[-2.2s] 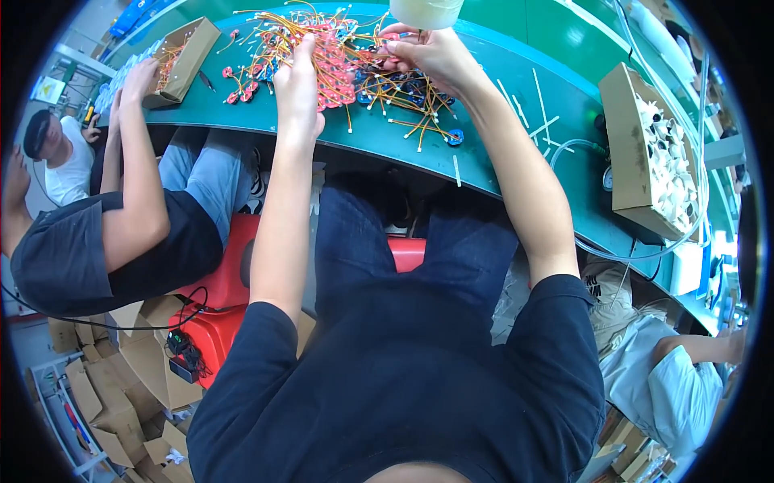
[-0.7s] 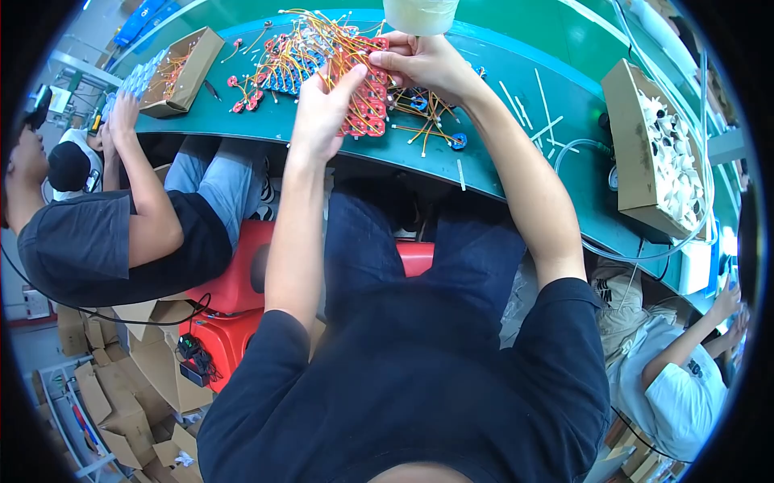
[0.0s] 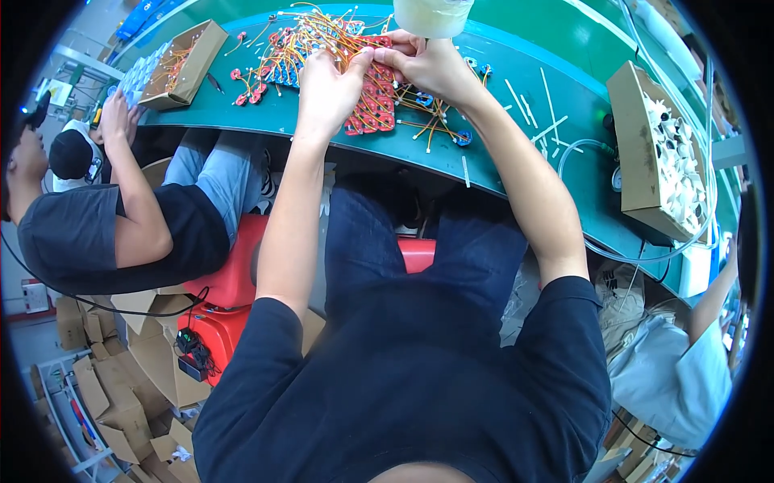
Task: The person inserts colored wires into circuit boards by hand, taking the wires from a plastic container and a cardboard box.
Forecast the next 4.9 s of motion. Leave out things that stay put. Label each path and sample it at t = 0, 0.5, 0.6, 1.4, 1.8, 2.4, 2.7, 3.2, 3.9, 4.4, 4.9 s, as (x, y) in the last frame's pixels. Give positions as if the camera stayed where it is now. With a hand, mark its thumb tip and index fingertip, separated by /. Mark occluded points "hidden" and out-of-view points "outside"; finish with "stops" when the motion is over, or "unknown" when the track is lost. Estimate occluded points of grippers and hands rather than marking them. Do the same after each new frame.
red circuit board panel with orange wires: (370, 89) (367, 86) (365, 84) (368, 84) (372, 82) (367, 77) (364, 76) (358, 71) (361, 59) (351, 51) (364, 51)
left hand: (367, 52)/(353, 71) (373, 45)/(352, 50) (367, 47)/(356, 51) (385, 63)/(381, 52) (388, 64)/(381, 51) (369, 55)/(367, 45) (379, 73)/(358, 48) (365, 58)/(346, 38) (384, 68)/(366, 46) (360, 49)/(351, 37) (376, 62)/(366, 42)

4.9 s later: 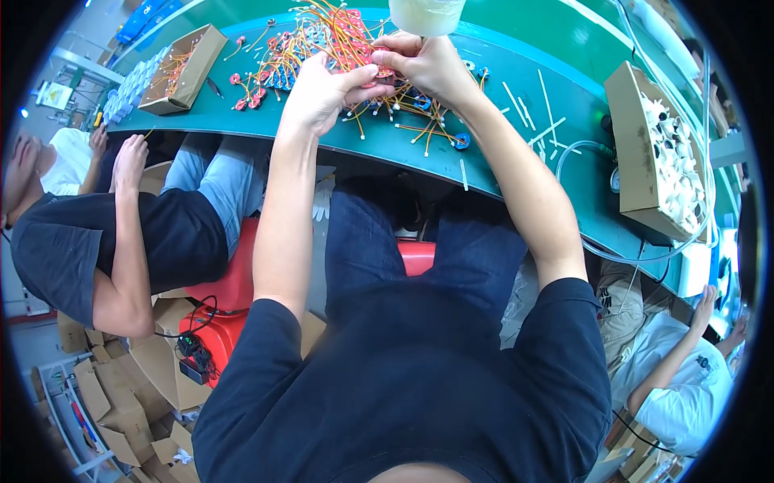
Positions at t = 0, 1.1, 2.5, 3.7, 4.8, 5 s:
red circuit board panel with orange wires: (360, 56) (372, 94) (349, 82) (379, 90) (376, 71) (385, 70)
left hand: (372, 66)/(362, 47) (373, 61)/(374, 69) (372, 57)/(361, 56) (371, 57)/(361, 66) (362, 36)/(360, 31) (370, 33)/(368, 27)
right hand: (375, 54)/(376, 47) (375, 51)/(373, 57) (378, 58)/(377, 66) (377, 56)/(379, 53) (384, 46)/(386, 41) (386, 44)/(390, 38)

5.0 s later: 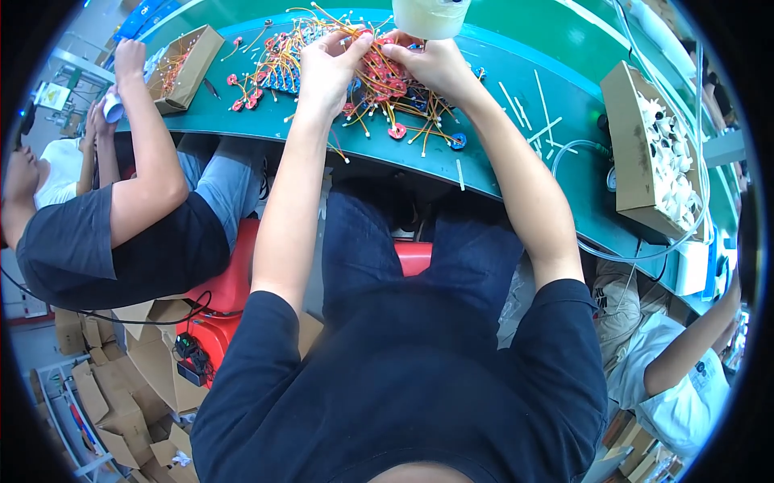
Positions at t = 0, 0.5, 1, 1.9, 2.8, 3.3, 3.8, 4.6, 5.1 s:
red circuit board panel with orange wires: (382, 71) (384, 70) (387, 73) (374, 64) (383, 65) (381, 62) (379, 53) (380, 61) (380, 60)
left hand: (368, 35)/(365, 29) (366, 45)/(360, 43) (383, 49)/(371, 45) (356, 35)/(353, 35) (374, 45)/(367, 44) (372, 44)/(362, 41) (373, 39)/(367, 32) (380, 53)/(368, 48) (375, 49)/(366, 45)

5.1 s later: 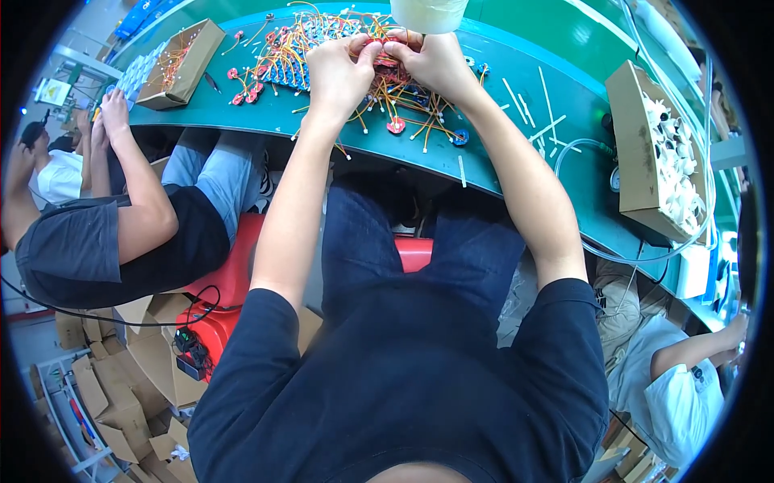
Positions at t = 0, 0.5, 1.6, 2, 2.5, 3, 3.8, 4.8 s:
blue circuit board panel with orange wires: (295, 58) (295, 58) (295, 58) (298, 58) (300, 44) (298, 48) (307, 32) (271, 16)
left hand: (379, 43)/(369, 39) (379, 43)/(371, 39) (290, 55)/(276, 51) (282, 61)/(277, 69) (278, 41)/(272, 50) (280, 42)/(275, 44) (302, 28)/(286, 29) outside
right hand: (390, 47)/(394, 40) (389, 43)/(393, 43) (401, 44)/(413, 39) (421, 29)/(429, 31) (424, 27)/(428, 28) (421, 30)/(428, 32) stops

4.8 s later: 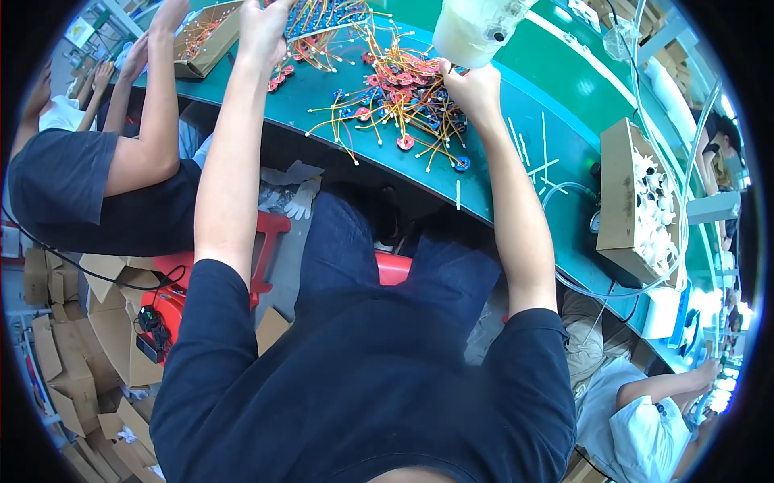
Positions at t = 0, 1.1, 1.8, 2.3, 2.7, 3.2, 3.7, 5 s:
blue circuit board panel with orange wires: (324, 12) outside hidden hidden (241, 35) (243, 4) outside outside
pile of red and blue wired round boards: (405, 91) (405, 91) (394, 87) (380, 83) (385, 80) (389, 78) (351, 69) (273, 40)
right hand: (442, 60)/(450, 63) (445, 63)/(467, 48) (405, 147)/(417, 69) (391, 125)/(401, 61) (422, 173)/(426, 92) (410, 130)/(414, 61) (359, 115)/(365, 56) (285, 71)/(302, 27)

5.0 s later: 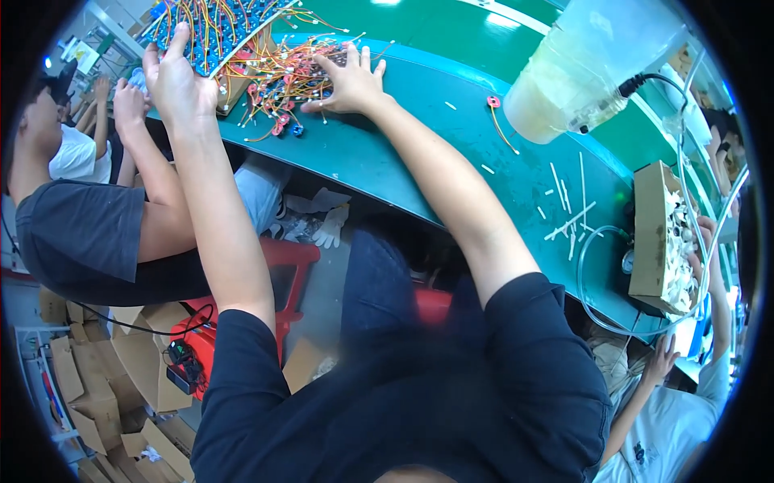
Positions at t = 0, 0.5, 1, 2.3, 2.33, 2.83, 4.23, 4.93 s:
blue circuit board panel with orange wires: (220, 25) (248, 34) (241, 35) (368, 52) (381, 61) (444, 104) (421, 123) (421, 127)
single round board with orange wire: (493, 103) (432, 77) (435, 78) hidden hidden hidden hidden hidden
left hand: (180, 27)/(168, 25) (202, 28)/(191, 26) (188, 40)/(177, 38) (315, 50)/(303, 43) (335, 55)/(321, 49) (422, 104)/(399, 94) (389, 114)/(391, 106) (389, 130)/(393, 119)
right hand: (306, 108)/(319, 58) (483, 85)/(480, 74) (440, 65)/(437, 57) (483, 57)/(473, 46) (491, 59)/(482, 49) (484, 90)/(480, 84) (498, 90)/(492, 82) (469, 107)/(461, 119)

